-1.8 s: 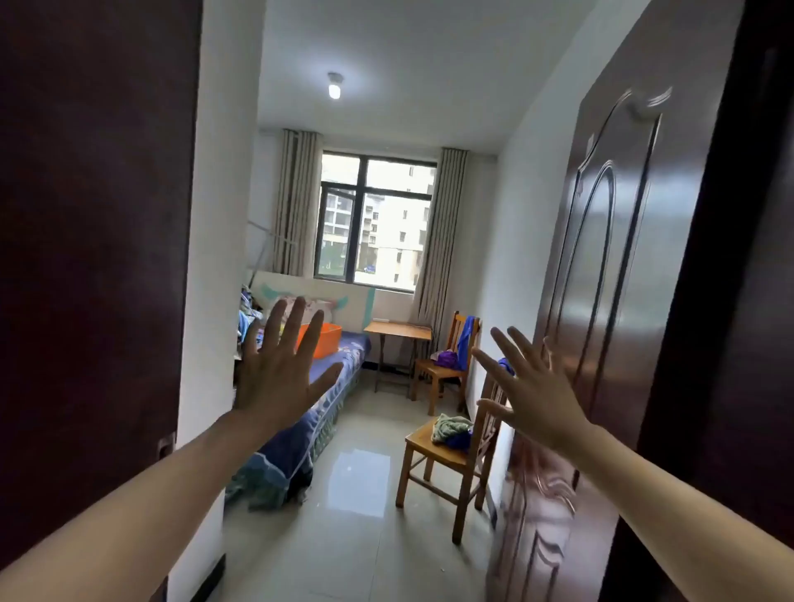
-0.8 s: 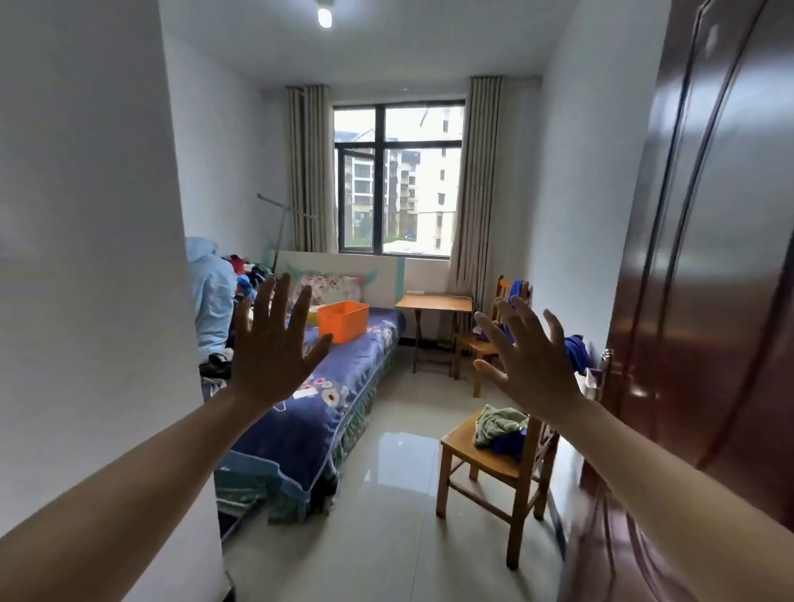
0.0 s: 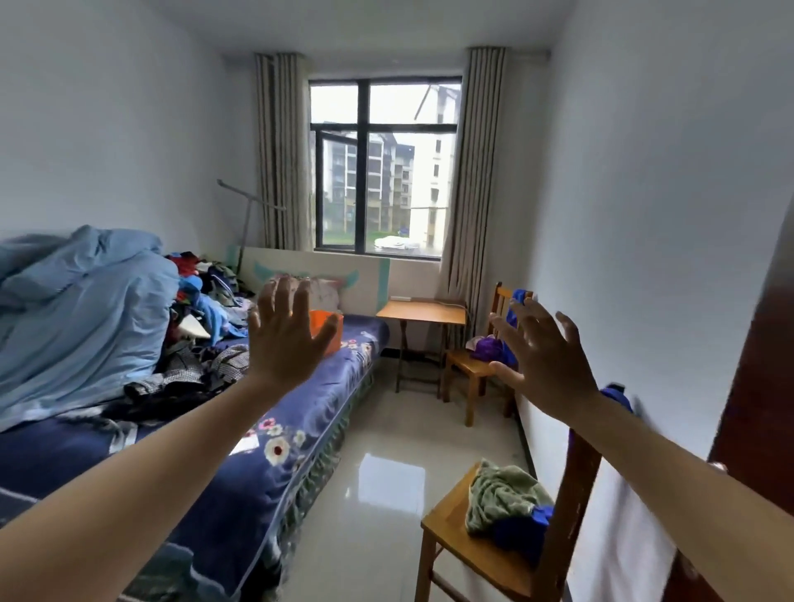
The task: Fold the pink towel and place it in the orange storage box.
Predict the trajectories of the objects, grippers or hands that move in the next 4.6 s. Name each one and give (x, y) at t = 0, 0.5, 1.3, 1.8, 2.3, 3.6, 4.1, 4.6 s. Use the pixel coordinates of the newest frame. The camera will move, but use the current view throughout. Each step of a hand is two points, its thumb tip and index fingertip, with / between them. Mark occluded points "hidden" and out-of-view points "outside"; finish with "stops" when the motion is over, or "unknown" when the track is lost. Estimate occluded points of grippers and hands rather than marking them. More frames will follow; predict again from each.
left hand: (337, 314)/(300, 280) (317, 309)/(297, 297) (368, 278)/(360, 272) (394, 272)/(390, 265) (412, 270)/(410, 269) (446, 290)/(444, 288) (467, 314)/(465, 315) (475, 324)/(474, 326)
right hand: (492, 372)/(499, 316) (416, 339)/(419, 304) (442, 279)/(448, 267) (448, 279)/(453, 269) (462, 282)/(461, 267) (477, 302)/(483, 301) (484, 317)/(490, 315) (489, 327)/(492, 327)

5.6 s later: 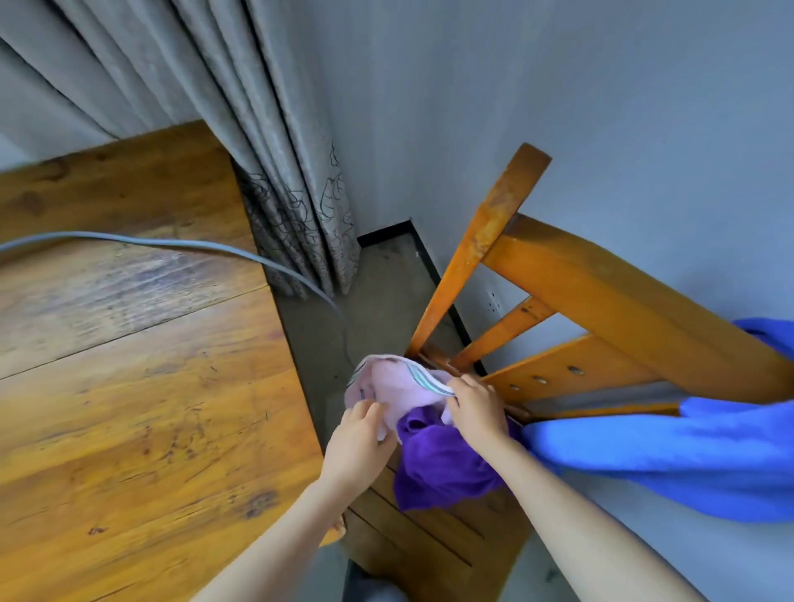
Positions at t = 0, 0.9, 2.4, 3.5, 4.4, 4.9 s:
pink towel with striped edges: (397, 387) (482, 445) outside outside hidden hidden
left hand: (396, 419)/(392, 394) (463, 406)/(464, 396) outside outside unknown
right hand: (458, 388)/(451, 381) (569, 387)/(543, 380) outside unknown

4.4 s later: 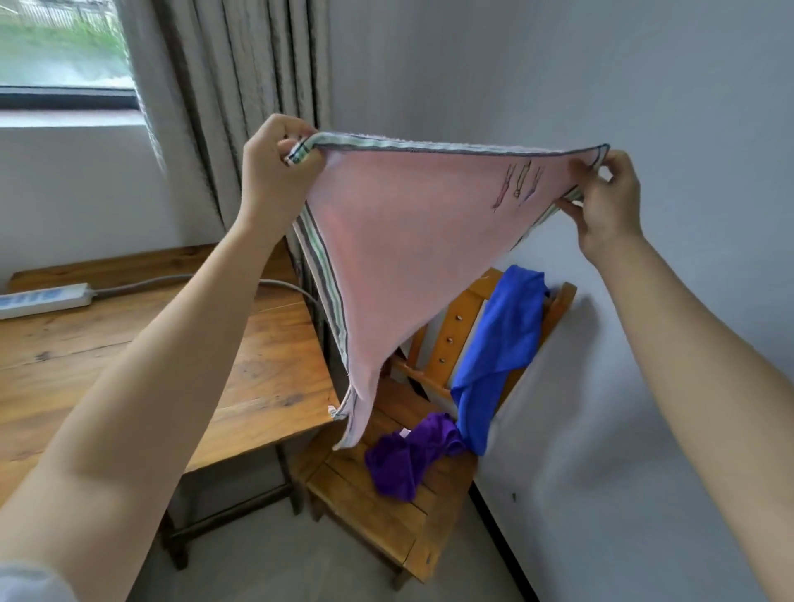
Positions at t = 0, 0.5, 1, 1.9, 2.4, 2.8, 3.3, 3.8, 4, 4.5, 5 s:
pink towel with striped edges: (409, 236) (426, 328) (448, 288) (438, 514) (411, 465) (395, 455) (394, 460) (396, 458) (398, 455) (417, 461) (448, 469)
left hand: (318, 153)/(314, 136) (326, 206)/(327, 219) (371, 114)/(363, 140) (342, 511)/(351, 527) (341, 447)/(345, 457) unknown
right hand: (570, 164)/(588, 163) (574, 212)/(590, 214) (619, 165)/(640, 171) (526, 476)/(529, 476) (471, 437)/(476, 443) (438, 396)/(439, 399) (435, 412)/(436, 418) (431, 406)/(429, 412) (432, 402)/(426, 405) (468, 431)/(465, 426) (512, 432)/(510, 433)

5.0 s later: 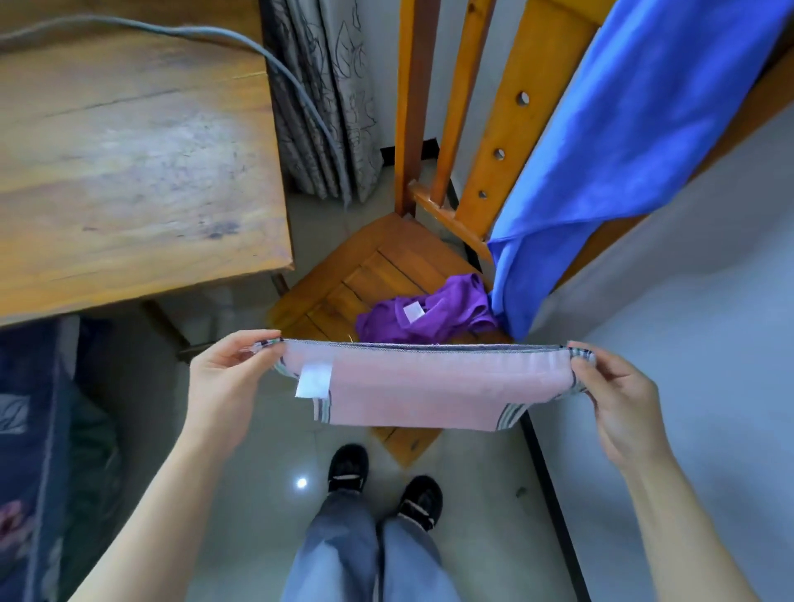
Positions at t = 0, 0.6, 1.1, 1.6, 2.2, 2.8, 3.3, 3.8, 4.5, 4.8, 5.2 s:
pink towel with striped edges: (422, 385) (413, 454) (403, 372) (403, 405) (403, 415) (405, 423) (402, 433) (404, 443) (411, 346) (407, 387) (405, 425)
left hand: (287, 346)/(283, 334) (217, 426)/(222, 398) (290, 305)/(295, 298) (301, 470)/(306, 462) (325, 445)/(320, 407) (317, 441)/(316, 445) (308, 440)/(305, 446) (300, 479)/(295, 478) (274, 326)/(278, 338) (297, 396)/(292, 409) (302, 443)/(295, 444)
right hand: (570, 344)/(565, 342) (595, 449)/(609, 445) (524, 328)/(527, 323) (489, 447)/(497, 445) (468, 444)/(475, 419) (489, 448)/(485, 455) (498, 444)/(497, 457) (499, 470)/(497, 459) (561, 353)/(562, 371) (507, 416)/(515, 430) (498, 461)/(506, 460)

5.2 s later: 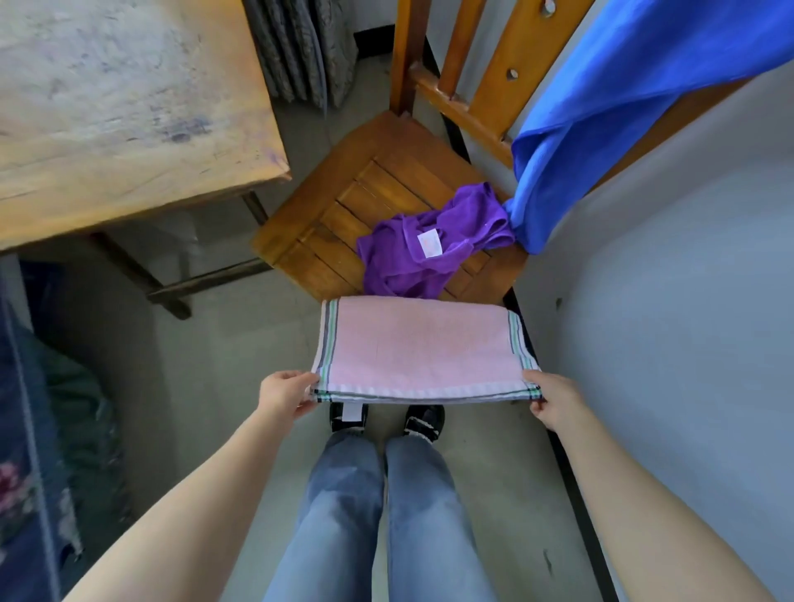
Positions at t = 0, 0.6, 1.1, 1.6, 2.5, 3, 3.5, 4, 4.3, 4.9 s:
pink towel with striped edges: (424, 350) (378, 341) (369, 340) (406, 339) (391, 340) (398, 337) (420, 363) (499, 277) (570, 196) outside
left hand: (317, 377)/(311, 380) (328, 390)/(326, 388) (335, 373)/(357, 352) (383, 355)/(391, 331) (358, 339)/(333, 301) (374, 409)/(394, 348) (408, 451)/(402, 362) (448, 397)/(454, 311) (504, 202)/(588, 35) unknown
right hand: (518, 377)/(527, 375) (356, 371)/(352, 356) (340, 384)/(339, 375) (422, 368)/(413, 388) (404, 380)/(413, 331) (434, 376)/(413, 361) (448, 427)/(422, 385) (542, 336)/(524, 265) (773, 210)/(723, 22) unknown

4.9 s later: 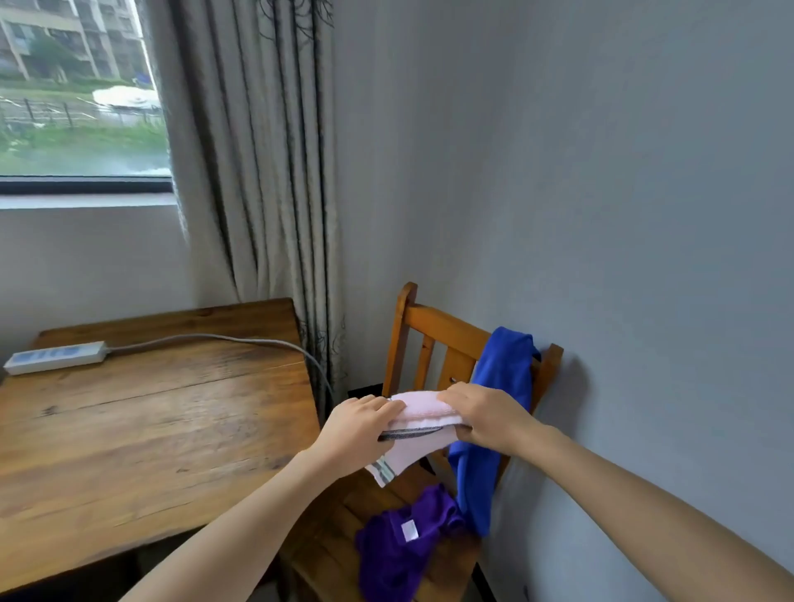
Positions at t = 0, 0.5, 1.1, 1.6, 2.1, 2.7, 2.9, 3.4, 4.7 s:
pink towel with striped edges: (416, 429) (295, 502) hidden hidden hidden hidden hidden hidden hidden
left hand: (395, 429)/(404, 398) (283, 578)/(275, 526) unknown
right hand: (453, 420)/(436, 392) (317, 460)/(290, 454) unknown

